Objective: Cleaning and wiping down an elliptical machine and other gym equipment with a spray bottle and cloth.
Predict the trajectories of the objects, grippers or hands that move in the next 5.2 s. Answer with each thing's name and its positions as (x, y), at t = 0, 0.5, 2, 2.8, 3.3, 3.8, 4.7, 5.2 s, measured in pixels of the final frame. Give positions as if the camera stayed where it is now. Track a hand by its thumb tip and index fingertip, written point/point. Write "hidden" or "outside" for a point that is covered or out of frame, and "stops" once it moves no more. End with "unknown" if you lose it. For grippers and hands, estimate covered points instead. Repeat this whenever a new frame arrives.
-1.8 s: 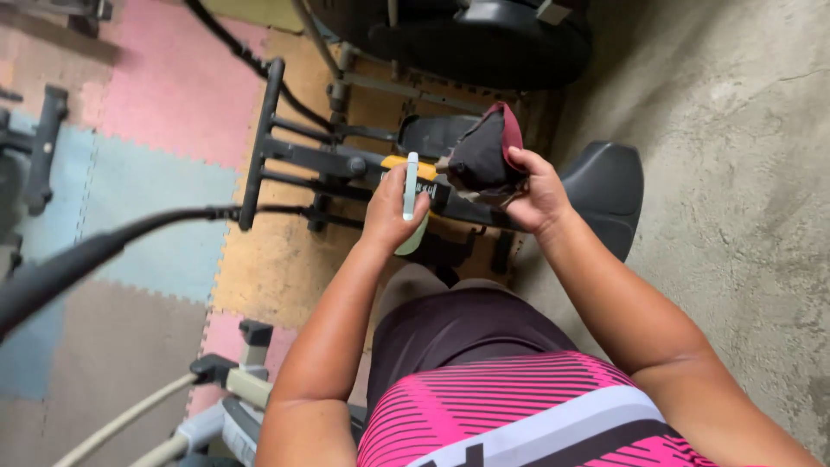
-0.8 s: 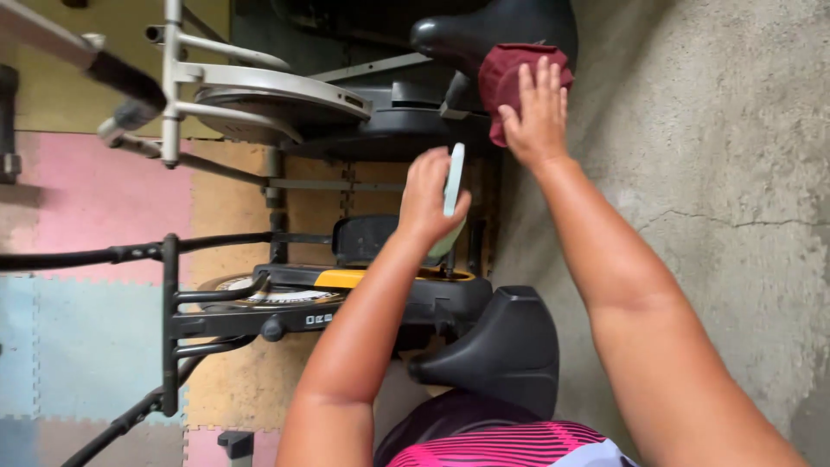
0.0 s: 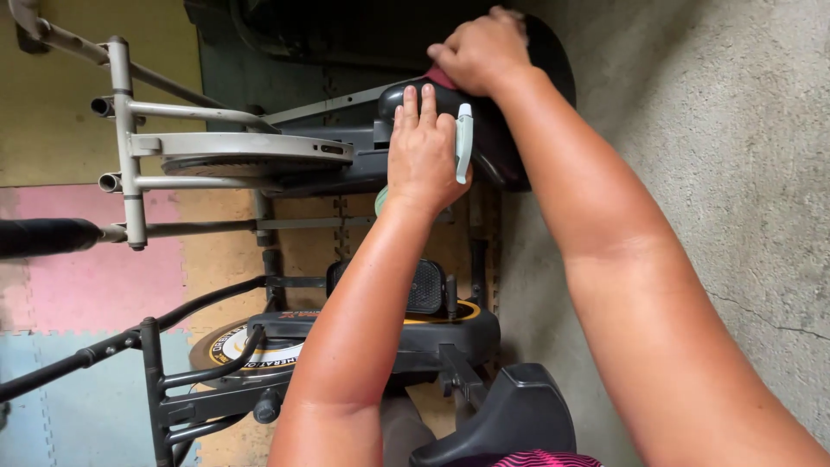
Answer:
pale green spray bottle: (462, 150) (455, 147) (461, 144) (376, 187) (411, 154) (431, 139) (447, 138) (449, 151)
maroon cleaning cloth: (444, 74) (533, 64) (520, 56) (397, 81) (514, 160) (463, 57) (498, 72) (544, 81)
left hand: (457, 158)/(445, 129) (447, 150)/(437, 126) (454, 151)/(442, 122) (387, 173)/(377, 140) (420, 140)/(414, 105) (429, 144)/(419, 118) (446, 159)/(432, 127) (441, 172)/(430, 144)
right hand: (439, 45)/(458, 51) (541, 67)/(561, 42) (519, 69)/(532, 35) (401, 130)/(380, 101) (523, 202)/(495, 175) (444, 61)/(451, 45) (482, 98)/(493, 58) (544, 88)/(563, 75)

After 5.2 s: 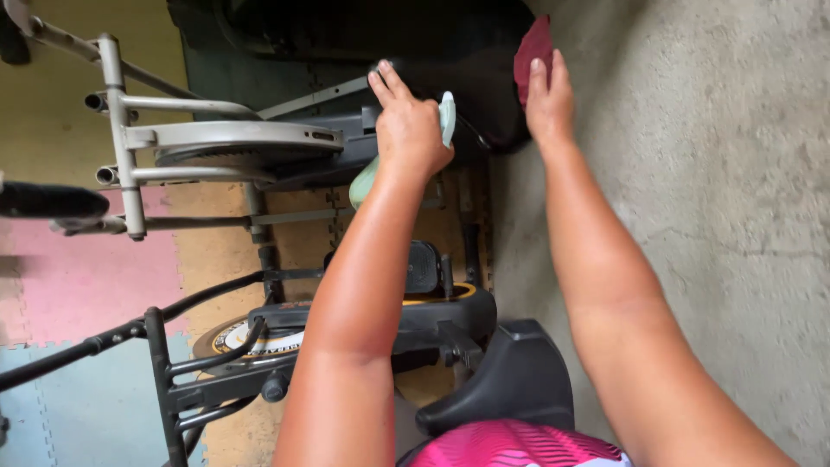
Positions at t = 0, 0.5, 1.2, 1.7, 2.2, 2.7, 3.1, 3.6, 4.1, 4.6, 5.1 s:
pale green spray bottle: (445, 127) (365, 247) outside outside outside outside outside outside outside outside outside
maroon cleaning cloth: (532, 58) (400, 155) (510, 416) (506, 352) (493, 347) (507, 356) (557, 388) (519, 363) (423, 431) (519, 420) (525, 453)
left hand: (439, 148)/(426, 122) (385, 240)/(381, 205) outside/(450, 451) outside outside outside outside outside outside/(391, 455) outside outside
right hand: (531, 64)/(549, 52) (427, 143)/(406, 144) (492, 436)/(502, 404) (486, 371)/(494, 358) (502, 362)/(504, 346) (497, 384)/(500, 361) (542, 412)/(570, 384) (500, 392)/(514, 360) (405, 462)/(405, 437) (483, 429)/(514, 415) outside/(516, 457)

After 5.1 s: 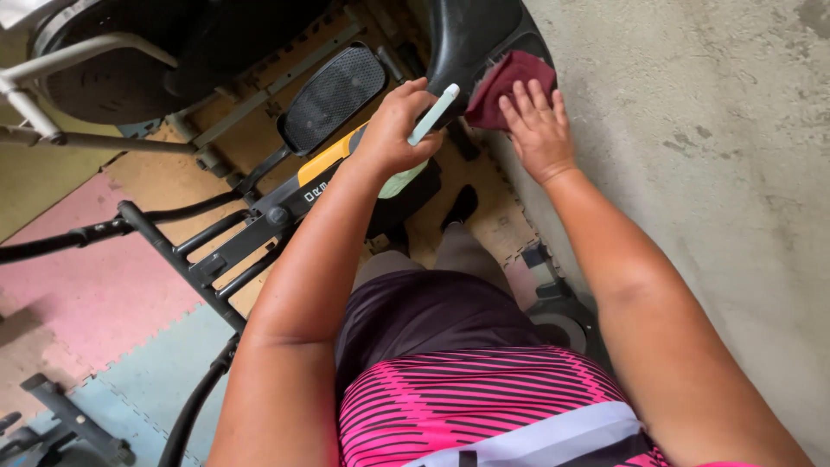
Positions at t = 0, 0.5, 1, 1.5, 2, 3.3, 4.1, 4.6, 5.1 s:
pale green spray bottle: (421, 134) (436, 121) (477, 114) (468, 96) (482, 49) (449, 103) (425, 134) (426, 131) (432, 130)
maroon cleaning cloth: (508, 88) (441, 68) (548, 97) (508, 1) outside (544, 88) (519, 22) (519, 2) (514, 5)
left hand: (434, 135)/(438, 105) (446, 129)/(452, 95) (485, 120)/(492, 87) (483, 98)/(484, 67) (502, 40)/(493, 24) (469, 98)/(466, 76) (434, 130)/(430, 108) stops
right hand: (509, 131)/(502, 94) (437, 120)/(429, 85) (549, 123)/(570, 86) (513, 4)/outside (501, 30)/outside (541, 90)/(544, 93) (508, 52)/(496, 40) (532, 24)/(521, 18) (535, 27)/(520, 18)

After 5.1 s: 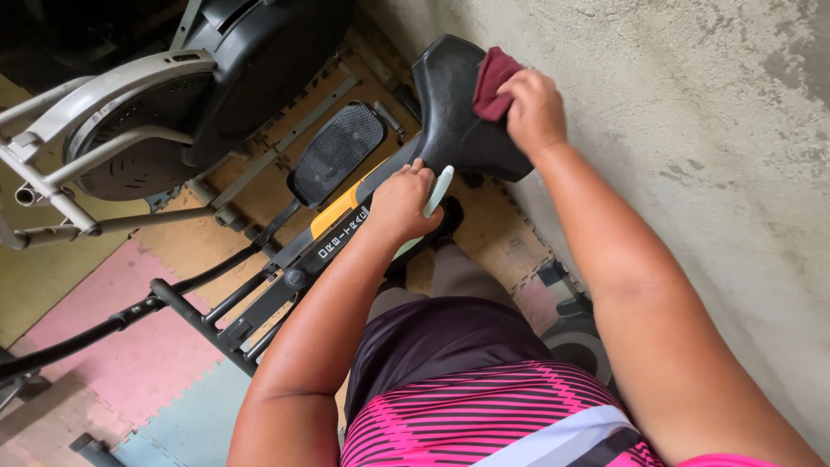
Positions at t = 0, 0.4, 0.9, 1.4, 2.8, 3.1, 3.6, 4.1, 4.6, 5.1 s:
pale green spray bottle: (432, 206) (429, 200) (428, 195) (377, 216) (383, 201) (374, 209) (380, 204) (385, 209) (428, 197) (458, 197)
maroon cleaning cloth: (495, 84) (473, 104) (451, 48) (427, 48) (431, 100) (427, 70) (426, 155) (463, 136) (528, 150) (485, 83)
left hand: (435, 209)/(425, 188) (434, 207)/(424, 184) (432, 203)/(421, 180) (396, 211)/(391, 192) (402, 200)/(395, 172) (395, 206)/(390, 173) (401, 200)/(398, 168) (406, 208)/(404, 183) (448, 200)/(447, 179) (459, 208)/(457, 181)
right hand: (517, 101)/(502, 95) (463, 132)/(467, 97) (427, 101)/(422, 64) (412, 110)/(418, 100) (425, 133)/(418, 112) (415, 116)/(413, 89) (430, 193)/(409, 176) (462, 174)/(454, 145) (531, 183)/(531, 148) (466, 105)/(481, 58)

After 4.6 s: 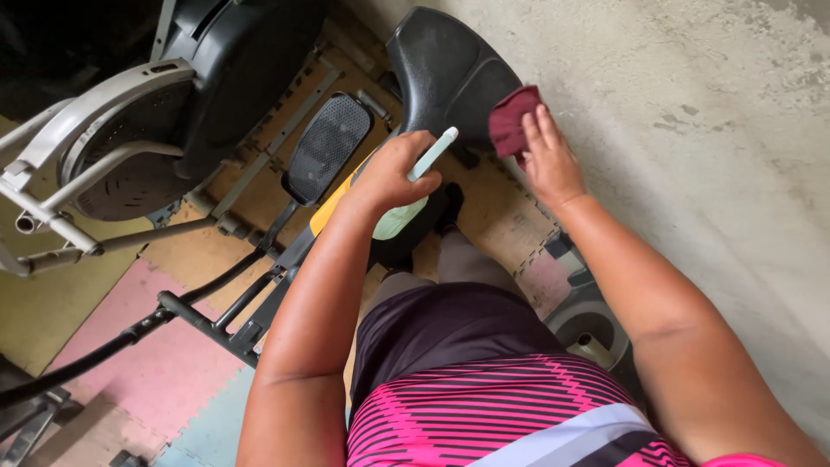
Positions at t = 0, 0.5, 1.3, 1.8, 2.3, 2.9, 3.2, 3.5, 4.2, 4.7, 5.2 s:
pale green spray bottle: (415, 179) (447, 177) (442, 172) (431, 186) (498, 200) (632, 362) (646, 410) (653, 416) (629, 370) (649, 352) (661, 325)
maroon cleaning cloth: (515, 121) (463, 57) (408, 22) (505, 94) (564, 238) (615, 371) (638, 438) (632, 460) (646, 431) (659, 379) (673, 337)
left hand: (435, 180)/(433, 159) (450, 188)/(445, 161) (447, 186)/(446, 156) (439, 192)/(441, 164) (511, 204)/(520, 182) (640, 378)/(655, 367) (653, 424)/(665, 414) (661, 430)/(669, 418) (636, 379)/(633, 370) (653, 359)/(654, 352) (664, 331)/(667, 324)
right hand: (522, 155)/(518, 118) (445, 82)/(455, 32) (397, 47)/outside (503, 98)/(529, 74) (598, 233)/(580, 225) (638, 389)/(625, 377) (650, 461)/(651, 440) outside/(639, 456) (644, 440)/(643, 435) (649, 368)/(661, 376) (654, 336)/(664, 327)

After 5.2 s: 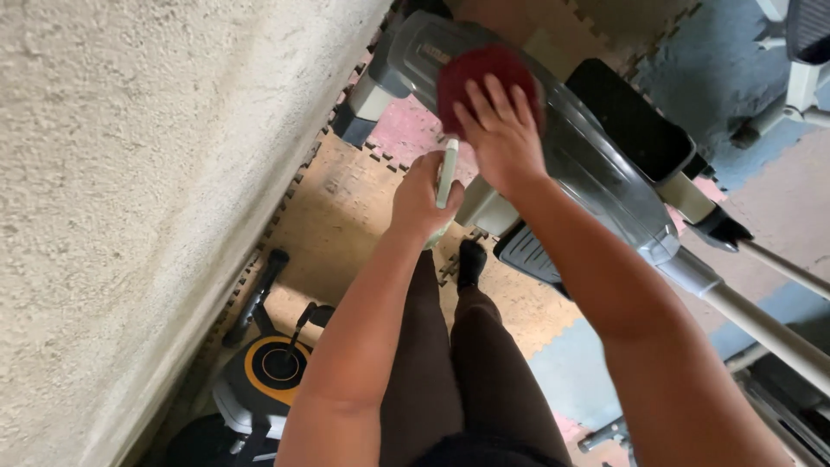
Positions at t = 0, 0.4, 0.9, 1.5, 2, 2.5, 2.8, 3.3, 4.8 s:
pale green spray bottle: (444, 189) (465, 209) (435, 191) (477, 179) (497, 202) (512, 228) (492, 241) (483, 264) (479, 170)
maroon cleaning cloth: (486, 86) (539, 145) (451, 59) (520, 72) (581, 104) (599, 144) (608, 156) (626, 174) (559, 167)
left hand: (456, 185)/(445, 158) (477, 201)/(472, 180) (446, 180)/(435, 154) (491, 176)/(485, 148) (512, 204)/(506, 174) (527, 230)/(524, 204) (507, 239)/(507, 218) (503, 260)/(502, 234) (496, 178)/(499, 151)
right hand: (479, 145)/(463, 111) (538, 199)/(513, 170) (441, 104)/(434, 81) (514, 99)/(525, 59) (574, 126)/(582, 99) (563, 163)/(594, 138) (586, 169)/(607, 147) (633, 183)/(639, 169) (514, 167)/(556, 169)

